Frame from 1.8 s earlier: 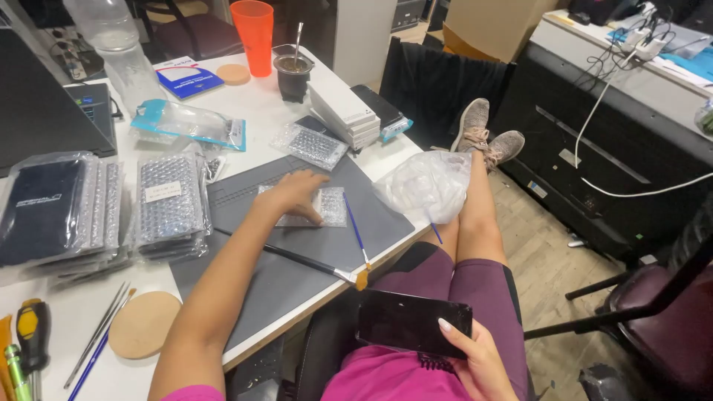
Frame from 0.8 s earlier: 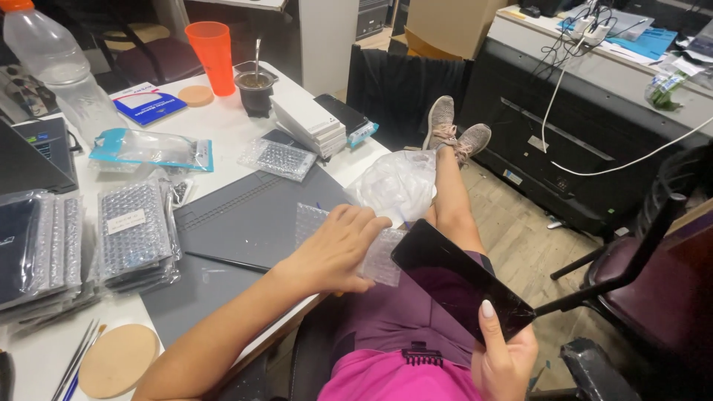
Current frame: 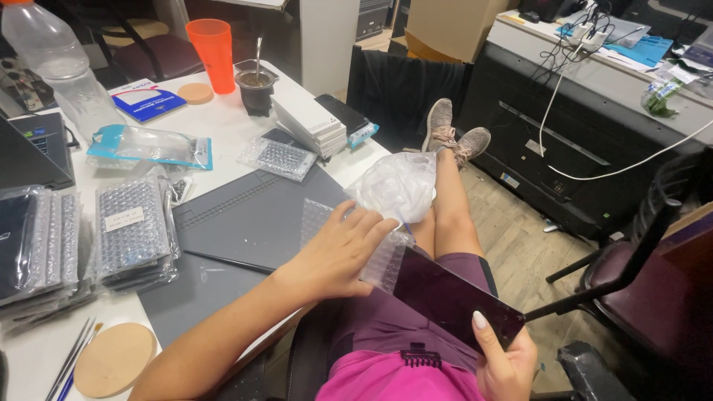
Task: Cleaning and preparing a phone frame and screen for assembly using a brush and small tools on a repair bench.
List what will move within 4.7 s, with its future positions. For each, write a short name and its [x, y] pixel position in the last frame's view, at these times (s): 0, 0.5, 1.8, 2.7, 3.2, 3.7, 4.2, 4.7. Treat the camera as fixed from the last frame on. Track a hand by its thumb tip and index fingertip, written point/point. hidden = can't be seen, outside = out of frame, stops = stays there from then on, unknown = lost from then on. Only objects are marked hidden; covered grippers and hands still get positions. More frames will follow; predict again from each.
black phone screen: [451, 296] [407, 282] [164, 210] [111, 218] [130, 221] stops
large bubble wrap sleeve: [354, 245] [364, 262] [168, 207] [112, 217] [129, 218] stops
white-framed phone screen: [283, 159] [283, 159] [283, 159] [283, 159] [274, 156] [266, 153] [290, 157] [327, 164]
small bubble wrap sleeve: [278, 158] [278, 158] [278, 158] [278, 158] [278, 158] [262, 153] [289, 159] [334, 168]
left hand: [369, 287]/[393, 223] [392, 313]/[411, 244] [285, 179]/[235, 128] [206, 166]/[161, 153] [319, 160]/[302, 141] [291, 176]/[289, 163] [248, 159]/[250, 149] [292, 156]/[289, 151]
right hand: [477, 315]/[478, 299] [437, 293]/[450, 259] [411, 275]/[406, 246] [420, 312]/[419, 309] [453, 299]/[461, 283] [462, 305]/[472, 295] [463, 307]/[472, 296] [450, 299]/[446, 294]

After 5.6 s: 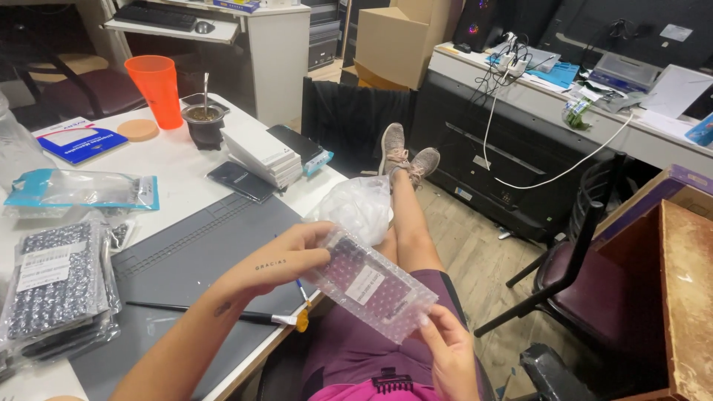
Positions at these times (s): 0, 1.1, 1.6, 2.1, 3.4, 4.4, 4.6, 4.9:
white-framed phone screen: [365, 283] [364, 321] [312, 292] [256, 216] [360, 310] [357, 308] [369, 301] [389, 295]
small bubble wrap sleeve: [370, 285] [237, 266] [231, 279] stops
small blue brush: [302, 290] [302, 290] [302, 290] [299, 266] [453, 334] [459, 342] [470, 344] [477, 348]
left hand: [327, 259]/[340, 263] [229, 223]/[223, 231] [339, 283]/[333, 321] [241, 167]/[305, 210] [377, 260]/[405, 318] [371, 261]/[400, 318] [375, 271]/[398, 313] [382, 294]/[404, 299]
right hand: [422, 318]/[416, 307] [408, 311]/[398, 316] [344, 254]/[341, 261] [299, 285]/[314, 276] [421, 312]/[424, 308] [434, 324]/[436, 322] [442, 322]/[444, 324] [449, 328]/[454, 326]

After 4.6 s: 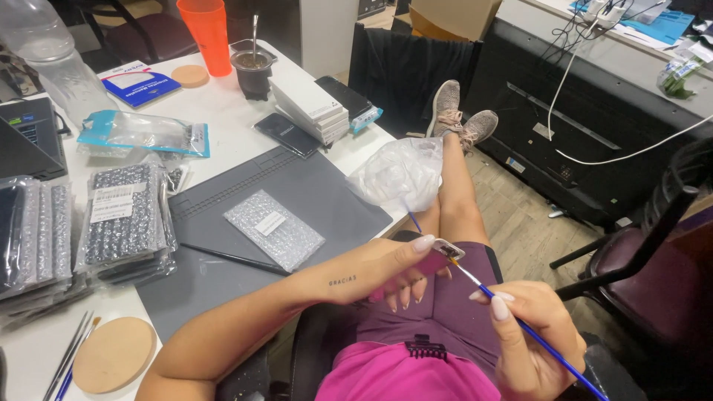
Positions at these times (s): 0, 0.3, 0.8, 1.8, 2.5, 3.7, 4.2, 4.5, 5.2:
white-framed phone screen: [417, 268] [441, 265] [442, 268] [442, 258] [399, 263] [401, 269] stops
small blue brush: [526, 327] [550, 327] [555, 328] [545, 313] [486, 312] [459, 320] [441, 325] [433, 336] [424, 341]
left hand: [427, 237]/[444, 283] [434, 263]/[453, 271] [436, 270]/[456, 269] [432, 257]/[457, 272] [405, 197]/[455, 275] [410, 207]/[465, 277] stops
right hand: [497, 301]/[499, 303] [505, 308]/[512, 307] [507, 315]/[510, 311] [509, 301]/[515, 301] [487, 319]/[493, 316] [481, 332]/[487, 326] [469, 342]/[477, 340] [461, 356]/[468, 350] [453, 363]/[460, 352]

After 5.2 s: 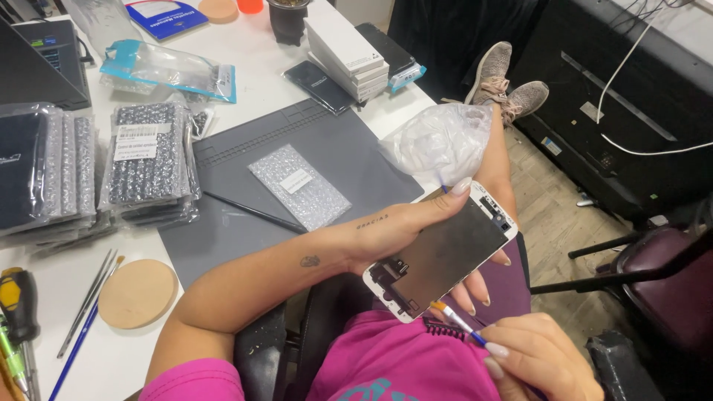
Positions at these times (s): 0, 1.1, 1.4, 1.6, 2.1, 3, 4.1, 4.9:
white-framed phone screen: [440, 251] [428, 218] [426, 217] [424, 215] [422, 215] [437, 239] [452, 253] [453, 258]
small blue brush: [499, 354] [482, 344] [481, 342] [494, 340] [475, 344] [481, 338] [525, 331] [549, 324]
left hand: [466, 185]/[507, 266] [393, 155]/[481, 178] [395, 156]/[475, 174] [382, 163]/[469, 173] [387, 170]/[463, 171] [446, 189]/[490, 193] [462, 205]/[511, 234] [467, 204]/[516, 243]
right hand: [485, 355]/[496, 346] [475, 341]/[482, 339] [469, 335]/[477, 333] [480, 332]/[489, 332] [462, 337]/[465, 328] [460, 329]/[467, 330] [499, 319]/[508, 314] [520, 308]/[535, 304]

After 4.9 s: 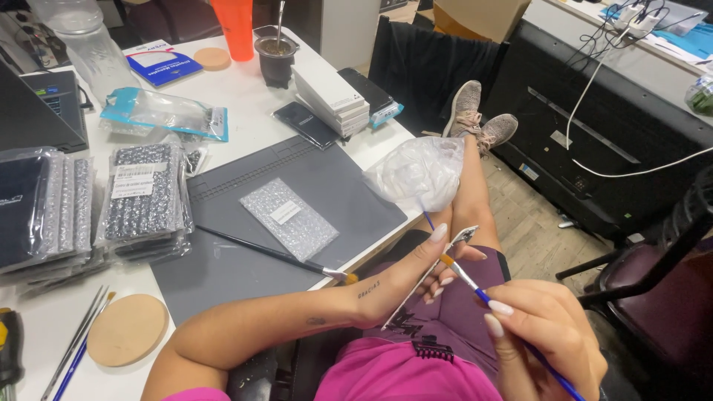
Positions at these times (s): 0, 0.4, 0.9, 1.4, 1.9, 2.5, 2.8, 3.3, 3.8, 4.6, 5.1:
small blue brush: [513, 327] [504, 337] [519, 330] [511, 334] [490, 344] [482, 346] [483, 340] [477, 343] [458, 353] [491, 353] [547, 332]
left hand: [438, 224]/[487, 260] [443, 228]/[485, 266] [446, 232]/[483, 268] [447, 233]/[484, 269] [444, 229]/[480, 263] [441, 225]/[476, 263] [442, 225]/[477, 258] [439, 225]/[470, 227] [434, 216]/[470, 243] [437, 206]/[493, 267] [443, 231]/[475, 286]
right hand: [488, 314]/[499, 310] [473, 326]/[483, 322] [490, 312]/[498, 308] [485, 317]/[493, 314] [469, 327]/[475, 325] [458, 331]/[470, 333] [463, 327]/[472, 324] [459, 333]/[467, 332] [442, 348]/[449, 343] [492, 359]/[488, 348] [534, 325]/[530, 312]

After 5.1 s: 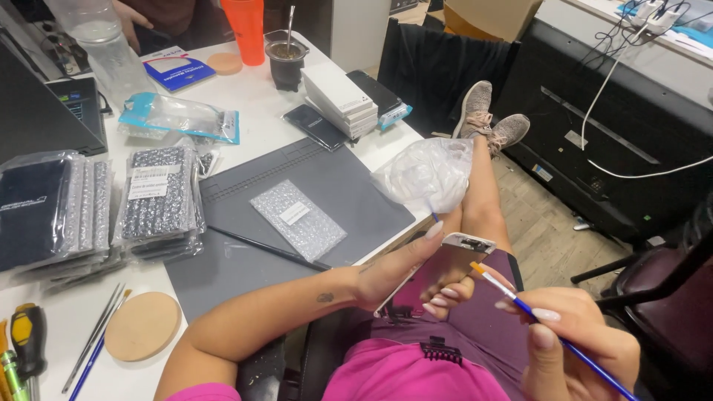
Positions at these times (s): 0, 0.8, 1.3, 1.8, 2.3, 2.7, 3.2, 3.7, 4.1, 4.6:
white-framed phone screen: [435, 276] [434, 236] [397, 214] [404, 239] [444, 256] [482, 257] [480, 272] [453, 259] [437, 254] [413, 253]
small bubble wrap sleeve: [297, 221] [297, 221] [297, 221] [297, 221] [303, 234] [370, 212] [395, 232] [402, 247] [422, 249] [424, 247]
small blue brush: [551, 332] hidden hidden [372, 183] stops
large black brush: [282, 254] [282, 254] [282, 254] [282, 254] [282, 254] [284, 286] [270, 289] stops
left hand: [448, 231]/[481, 286] [468, 277]/[435, 213] [430, 246]/[397, 203] [417, 265]/[416, 201] [308, 235]/[324, 209] [376, 206]/[369, 204] [405, 237]/[398, 231] [427, 242]/[418, 242] [443, 227]/[440, 241] [444, 214]/[449, 225]
right hand: [539, 325]/[535, 312] [461, 210]/[460, 216] [408, 210]/[411, 185] [419, 247]/[413, 239] [466, 265]/[459, 247] [502, 273]/[503, 247] [499, 290]/[499, 268] [475, 268]/[482, 255] [483, 254]/[488, 248] [443, 260]/[449, 248]

